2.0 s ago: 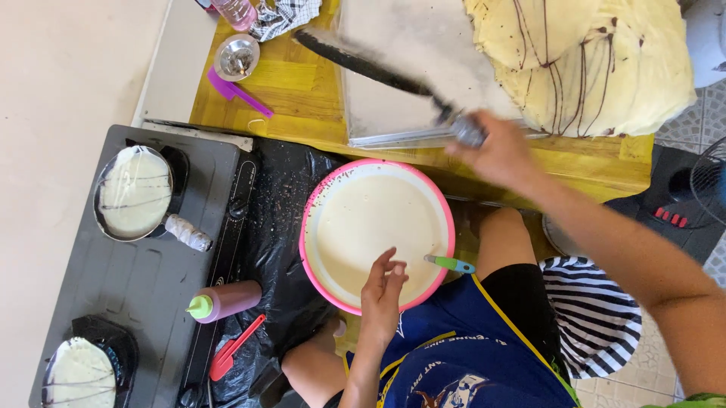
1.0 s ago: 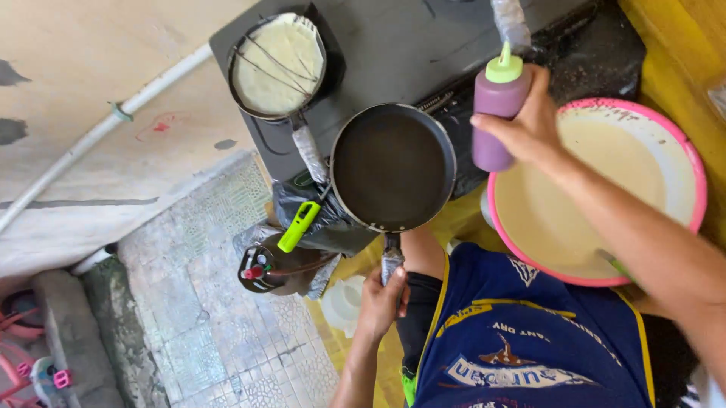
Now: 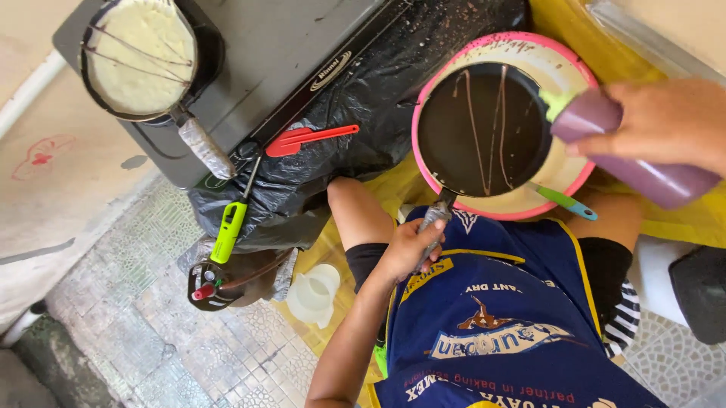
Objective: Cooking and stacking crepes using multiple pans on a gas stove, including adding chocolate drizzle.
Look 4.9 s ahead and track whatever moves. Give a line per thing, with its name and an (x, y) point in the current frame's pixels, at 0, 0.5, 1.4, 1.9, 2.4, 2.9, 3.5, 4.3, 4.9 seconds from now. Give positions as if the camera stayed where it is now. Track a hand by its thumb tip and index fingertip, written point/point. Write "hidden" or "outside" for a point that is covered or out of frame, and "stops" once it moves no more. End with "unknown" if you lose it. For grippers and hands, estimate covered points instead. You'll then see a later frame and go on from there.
black frying pan with wrapped handle: (483, 130) (298, 160) (478, 125) (483, 112) (533, 100) (512, 87) (614, 62) (627, 110) (544, 90)
chocolate squeeze bottle with green cap: (630, 145) (362, 62) stops
ladle with green handle: (561, 201) (553, 188) (540, 167) (627, 132) (616, 128) (652, 62) (636, 105) (705, 123) (650, 152)
left hand: (441, 222)/(437, 240) (356, 276)/(353, 287) (432, 207)/(420, 229) (434, 185)/(416, 209) (469, 155)/(461, 184) (446, 164)/(454, 187) (515, 146)/(511, 175) (515, 195)/(501, 213) (469, 177)/(449, 195)
right hand: (563, 148)/(604, 111) (353, 93)/(374, 37) (557, 177)/(555, 180) (704, 159)/(694, 144) (682, 170)/(689, 142) (722, 130)/outside (714, 170)/(717, 143) outside (688, 199)/(696, 182)

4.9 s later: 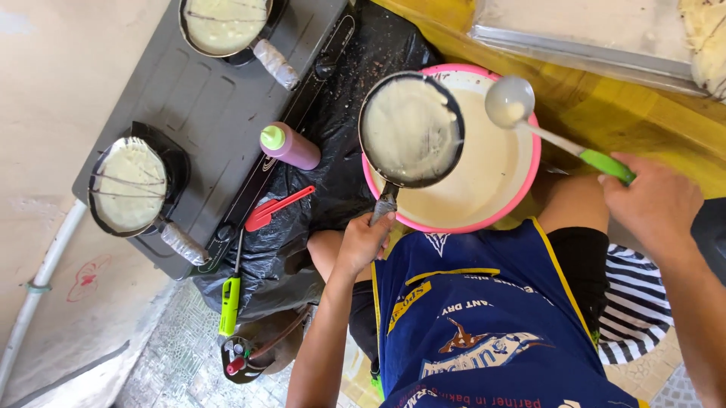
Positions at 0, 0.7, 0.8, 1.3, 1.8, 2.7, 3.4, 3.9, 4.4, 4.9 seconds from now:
black frying pan with wrapped handle: (411, 130) (424, 120) (435, 133) (446, 146) (429, 143) (208, 104) (132, 178) (126, 176) stops
black frying pan with wrapped handle: (128, 187) (128, 187) (128, 187) (128, 187) (128, 187) (2, 171) (508, 78) outside outside (186, 193)
ladle with green handle: (558, 141) (525, 166) (520, 177) (514, 198) hidden hidden (529, 201) stops
left hand: (394, 211)/(385, 231) (399, 206)/(383, 220) (396, 206)/(376, 216) (401, 206)/(379, 226) (405, 217)/(392, 226) (252, 215)/(270, 220) (153, 250)/(198, 227) (307, 249)/(336, 260) (424, 205)/(431, 200) (328, 275)/(318, 272)
right hand: (605, 174)/(613, 155) (573, 199)/(573, 176) (564, 205)/(558, 185) (542, 213)/(532, 202) (478, 219)/(479, 195) (96, 218)/(111, 230) (585, 197)/(541, 183) outside (676, 61)/(680, 48) (339, 179)/(344, 184)

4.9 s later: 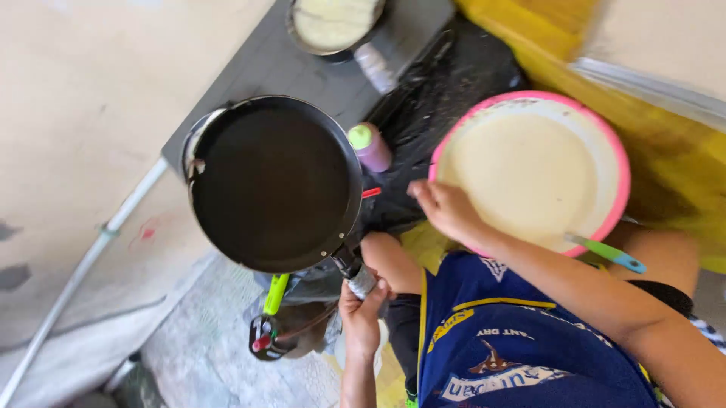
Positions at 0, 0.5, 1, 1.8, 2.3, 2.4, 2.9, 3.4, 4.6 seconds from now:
black frying pan with wrapped handle: (276, 184) (336, 214) (513, 211) (253, 203) (431, 184) (484, 188) (638, 230) outside (720, 231)
chocolate squeeze bottle with green cap: (370, 147) (400, 142) (580, 228) (414, 133) (382, 136) stops
left hand: (388, 286)/(378, 281) (365, 304)/(372, 314) (485, 284)/(480, 302) (329, 303)/(333, 311) (410, 292)/(402, 311) (444, 291)/(430, 306) (549, 317)/(526, 326) (666, 368)/(626, 360) (577, 301)/(554, 298)
right hand: (413, 195)/(415, 201) (384, 165)/(404, 120) (560, 241)/(565, 200) (402, 157)/(420, 114) (461, 149)/(462, 122) (510, 152)/(508, 118) outside outside (716, 384)/(722, 376)

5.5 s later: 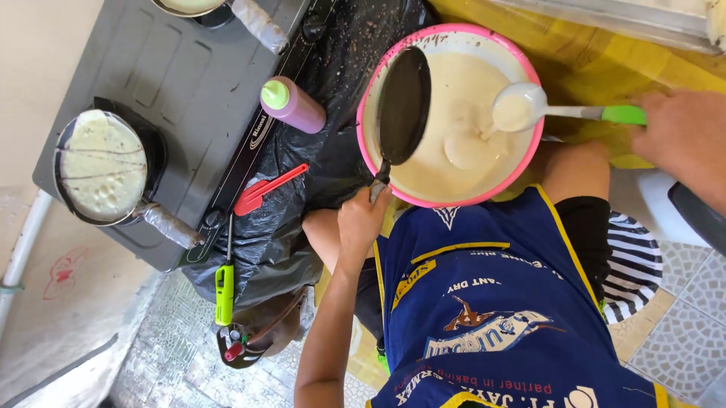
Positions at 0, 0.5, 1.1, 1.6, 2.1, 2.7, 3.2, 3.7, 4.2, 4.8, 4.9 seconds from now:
black frying pan with wrapped handle: (404, 107) (438, 89) (423, 89) (483, 72) (517, 96) (551, 87) (513, 78) (485, 68) (485, 70) (503, 89) (478, 105)
ladle with green handle: (567, 111) (516, 101) (510, 59) (519, 87) (557, 87) (605, 65) (643, 75) (636, 72) (634, 58) (593, 38) (591, 67)
left hand: (387, 192)/(370, 209) (404, 160)/(410, 185) (413, 187)/(430, 200) (444, 145)/(450, 174) (466, 175)/(449, 199) (477, 198)/(473, 215) (458, 189)/(458, 207) (442, 185)/(442, 203) (442, 186)/(443, 204) (447, 195)/(444, 211) (435, 193)/(425, 210)
right hand: (634, 128)/(639, 109) (600, 129)/(593, 99) (605, 101)/(595, 67) (601, 137)/(602, 96) (620, 138)/(624, 109) (691, 130)/(704, 89) (722, 147)/outside (717, 159)/outside (717, 147)/outside (649, 111)/(678, 72) (643, 125)/(662, 95)

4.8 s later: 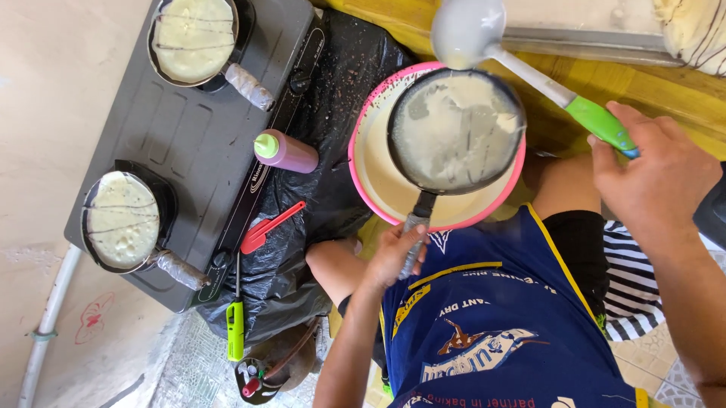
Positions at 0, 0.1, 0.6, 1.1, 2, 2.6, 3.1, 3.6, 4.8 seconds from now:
black frying pan with wrapped handle: (456, 131) (438, 146) (410, 148) (419, 153) (367, 142) (165, 16) (245, 101) stops
black frying pan with foil-wrapped handle: (193, 41) (193, 41) (193, 41) (193, 41) (188, 33) outside outside outside (271, 230)
chocolate squeeze bottle with green cap: (286, 152) (286, 152) (286, 152) (286, 152) (286, 152) (286, 152) (286, 152) (286, 152) (306, 136)
ladle with green handle: (535, 78) (542, 101) (504, 178) (500, 198) (508, 200) stops
left hand: (423, 228)/(423, 242) (413, 226)/(406, 242) (379, 235)/(360, 251) (374, 229)/(367, 244) (393, 204)/(398, 218) (251, 66)/(270, 74) (229, 81)/(272, 69) (384, 176)/(419, 183) (323, 305)/(324, 327)
right hand: (596, 139)/(614, 103) (597, 150)/(611, 121) (545, 202)/(536, 199) (515, 207)/(513, 205) (215, 70)/(228, 95) (559, 76)/(527, 85) (718, 107)/(700, 92) outside (291, 161)/(300, 116)

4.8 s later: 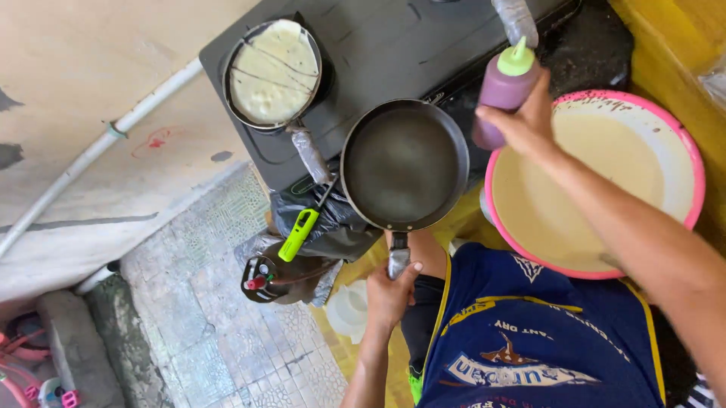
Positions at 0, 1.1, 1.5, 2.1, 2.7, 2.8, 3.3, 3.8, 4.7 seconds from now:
black frying pan with foil-wrapped handle: (405, 165) (517, 167) (402, 170) (565, 187) (603, 168) (620, 172) (599, 156) (614, 114) (693, 199)
chocolate squeeze bottle with green cap: (505, 97) (657, 178) (463, 97) (459, 105) stops
ladle with green handle: (609, 261) (609, 261) (624, 254) (646, 245) (697, 228) (679, 217) (698, 152) (675, 189) outside
left hand: (419, 263)/(407, 282) (491, 272)/(471, 275) (425, 288)/(407, 294) (500, 255)/(478, 263) (523, 220)/(498, 233) (536, 219)/(515, 237) (522, 212)/(512, 229) (560, 226)/(547, 232) (573, 274)/(560, 270)
right hand: (478, 112)/(521, 73) (610, 193)/(660, 144) (451, 112)/(477, 80) (677, 271)/(678, 265) outside outside outside outside outside

